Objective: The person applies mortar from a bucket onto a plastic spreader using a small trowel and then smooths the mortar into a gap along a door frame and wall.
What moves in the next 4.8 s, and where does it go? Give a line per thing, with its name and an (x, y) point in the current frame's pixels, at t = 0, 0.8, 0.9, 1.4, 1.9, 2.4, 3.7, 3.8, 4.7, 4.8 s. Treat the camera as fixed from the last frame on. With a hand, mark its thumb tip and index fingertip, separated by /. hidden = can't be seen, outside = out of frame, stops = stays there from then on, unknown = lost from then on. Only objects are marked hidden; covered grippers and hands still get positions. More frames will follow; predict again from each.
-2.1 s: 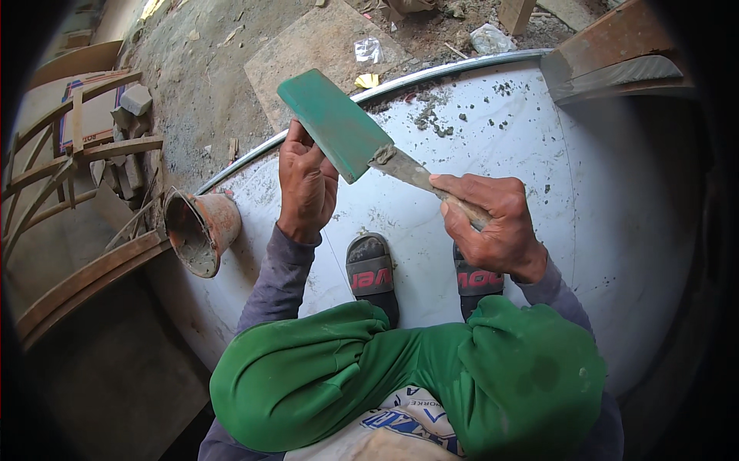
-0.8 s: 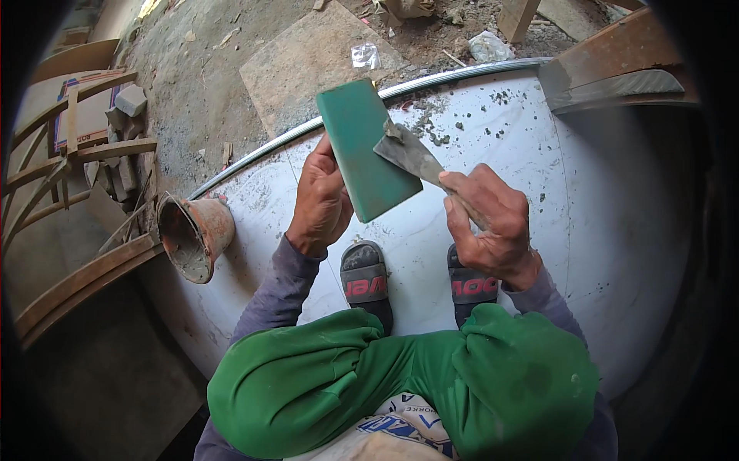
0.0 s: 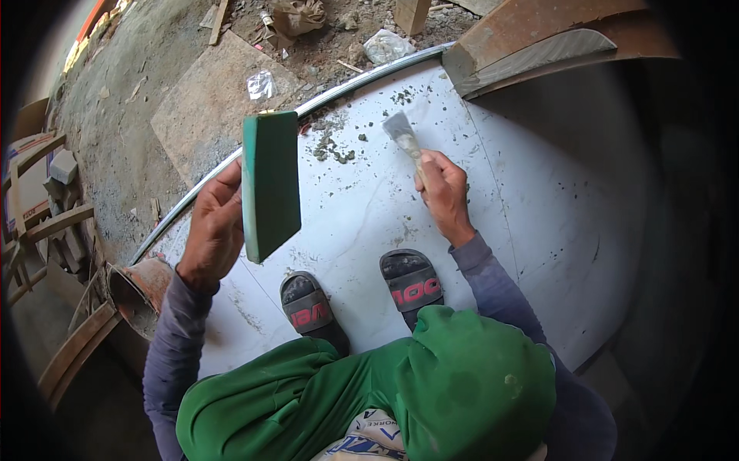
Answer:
green rubber float: (271, 184) (439, 92) (444, 87) (514, 88) (456, 87) (466, 98) (433, 99) (432, 99) (441, 100) (445, 86)
small metal putty knife: (412, 148) (537, 185) (538, 185) (540, 185) (542, 186) (540, 189) (531, 170) stops
left hand: (251, 183)/(271, 158) (430, 85)/(432, 85) (435, 82)/(434, 82) (500, 85)/(485, 74) (446, 85)/(431, 74) (462, 102)/(442, 85) (424, 93)/(425, 91) (424, 92)/(426, 89) (436, 89)/(429, 86) (435, 79)/(430, 77)
right hand: (423, 158)/(411, 160) (527, 191)/(534, 192) (528, 191)/(535, 192) (532, 195)/(539, 197) (531, 193)/(538, 195) (530, 195)/(536, 197) (521, 175)/(529, 174) stops

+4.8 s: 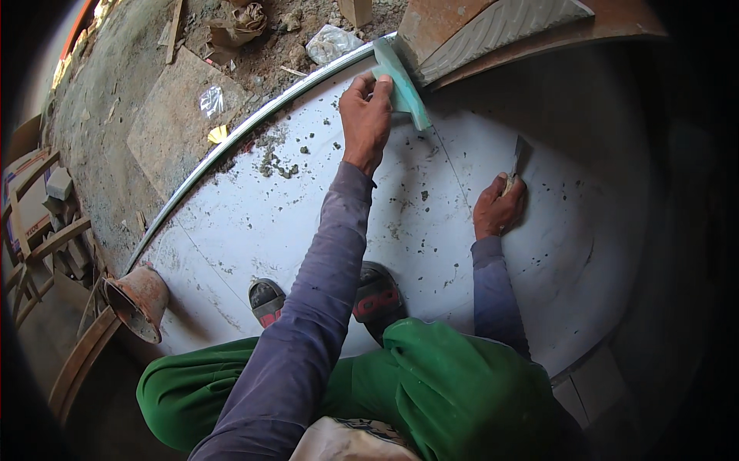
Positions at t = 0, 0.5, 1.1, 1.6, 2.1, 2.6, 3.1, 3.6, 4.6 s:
green rubber float: (401, 84) (407, 97) (406, 86) (409, 86) (408, 89) (432, 125) (462, 82) (440, 83) (485, 99)
left hand: (386, 78)/(385, 74) (391, 91)/(392, 83) (396, 83)/(395, 78) (395, 82)/(391, 76) (393, 83)/(390, 75) (412, 115)/(413, 107) (429, 78)/(424, 64) (426, 79)/(420, 65) (456, 111)/(445, 78)
right hand: (499, 173)/(508, 175) (504, 175)/(514, 176) (503, 173)/(514, 175) (506, 174)/(516, 176) (506, 176)/(516, 178) (510, 177)/(519, 180) stops

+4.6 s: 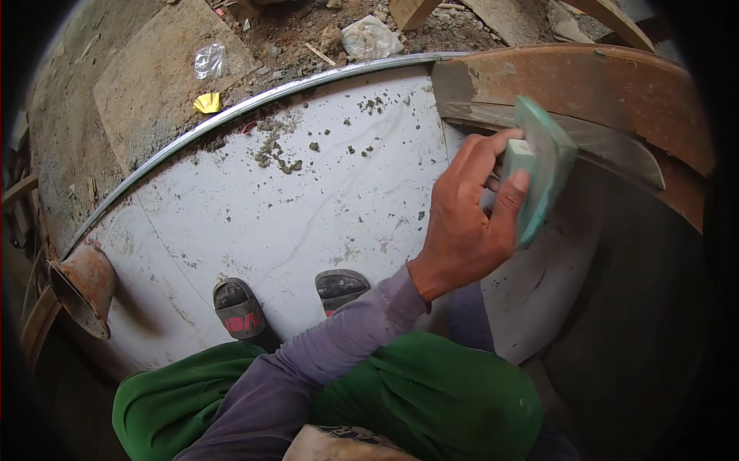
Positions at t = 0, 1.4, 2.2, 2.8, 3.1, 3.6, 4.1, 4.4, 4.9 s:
green rubber float: (543, 169) (416, 103) (401, 106) (426, 107) (443, 98) (420, 122) (431, 104) (432, 107) (405, 115)
left hand: (517, 171)/(510, 134) (404, 81)/(415, 78) (395, 86)/(403, 81) (415, 87)/(421, 85) (429, 83)/(431, 79) (408, 105)/(415, 101) (418, 90)/(423, 92) (421, 93)/(430, 90) (402, 109)/(403, 91)

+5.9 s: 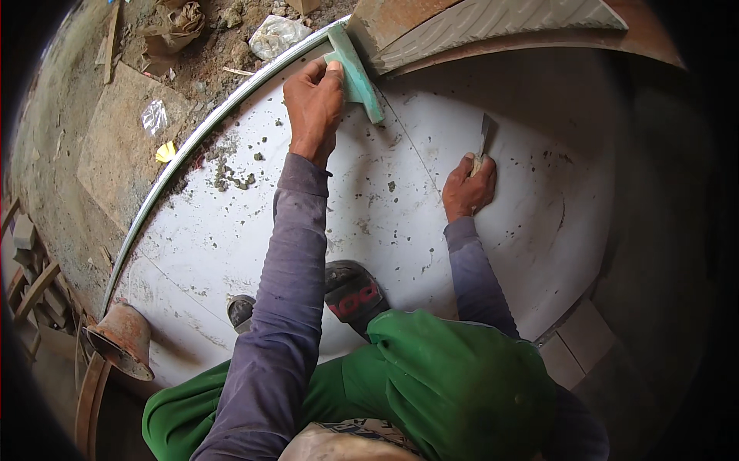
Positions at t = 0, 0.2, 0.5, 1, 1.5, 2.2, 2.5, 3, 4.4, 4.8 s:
green rubber float: (354, 74) (365, 108) (351, 108) (369, 117) (357, 110) (246, 152) (230, 171) (253, 176) (271, 172) (269, 170)
small metal putty knife: (482, 151) (478, 150) (482, 148) (479, 150) (477, 148) (367, 185) (308, 211) (306, 184) (307, 206) (303, 209)
left hand: (339, 64)/(340, 60) (353, 94)/(355, 91) (335, 96)/(339, 92) (352, 104)/(352, 99) (342, 107)/(350, 95) (237, 161)/(240, 132) (218, 179)/(222, 152) (244, 180)/(248, 155) (258, 172)/(269, 156) (251, 164)/(266, 149)
right hand: (469, 155)/(479, 155) (467, 156)/(477, 155) (466, 155)/(476, 153) (464, 154)/(475, 152) (465, 152)/(476, 152) (373, 192)/(371, 167) (320, 222)/(302, 201) (322, 199)/(305, 174) (326, 225)/(306, 206) (320, 222)/(303, 202)

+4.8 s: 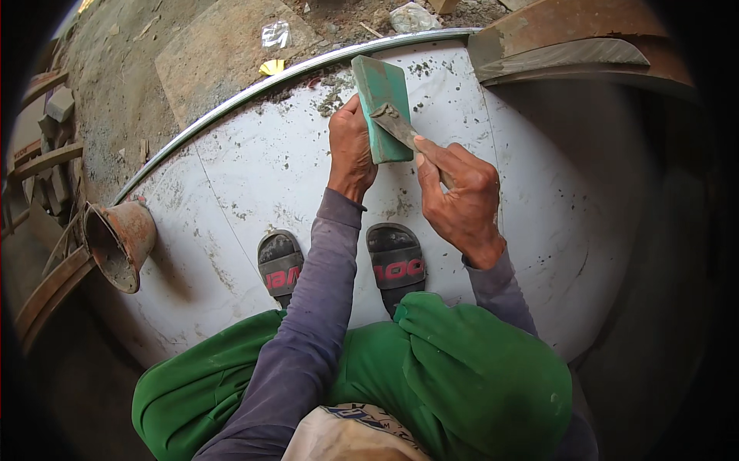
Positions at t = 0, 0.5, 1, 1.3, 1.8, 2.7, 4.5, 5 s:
green rubber float: (383, 109) (366, 104) (398, 120) (386, 106) (408, 112) (359, 94) (377, 99) (362, 94)
small metal putty knife: (417, 143) (417, 160) (428, 116) (435, 101) (441, 83) (447, 133) (455, 143) (453, 142)
left hand: (372, 97)/(386, 93) (362, 95)/(375, 88) (389, 105)/(405, 106) (370, 92)/(383, 96) (391, 94)/(390, 94) (340, 93)/(352, 87) (361, 102)/(370, 96) (348, 88)/(359, 91)
right hand: (427, 160)/(420, 137) (429, 169)/(425, 148) (440, 128)/(437, 110) (447, 128)/(444, 107) (446, 102)/(444, 80) (452, 154)/(450, 129) (459, 163)/(460, 136) (454, 166)/(455, 138)

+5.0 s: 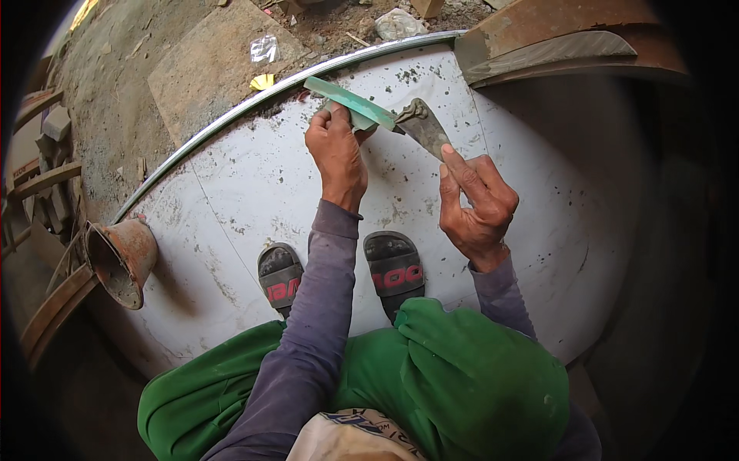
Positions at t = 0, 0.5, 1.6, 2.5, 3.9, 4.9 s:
green rubber float: (352, 105) (359, 96) (352, 109) (427, 116) (382, 119) (371, 134)
small metal putty knife: (443, 149) (433, 150) (413, 63) (520, 161) (510, 175) (445, 61)
left hand: (338, 100)/(349, 102) (350, 96)/(350, 95) (334, 101)/(336, 92) (413, 95)/(418, 88) (366, 109)/(377, 94) (355, 122)/(368, 110)
right hand: (446, 173)/(445, 145) (441, 168)/(433, 144) (416, 58)/(407, 63) (508, 170)/(516, 167) (504, 173)/(511, 171) (435, 61)/(436, 70)

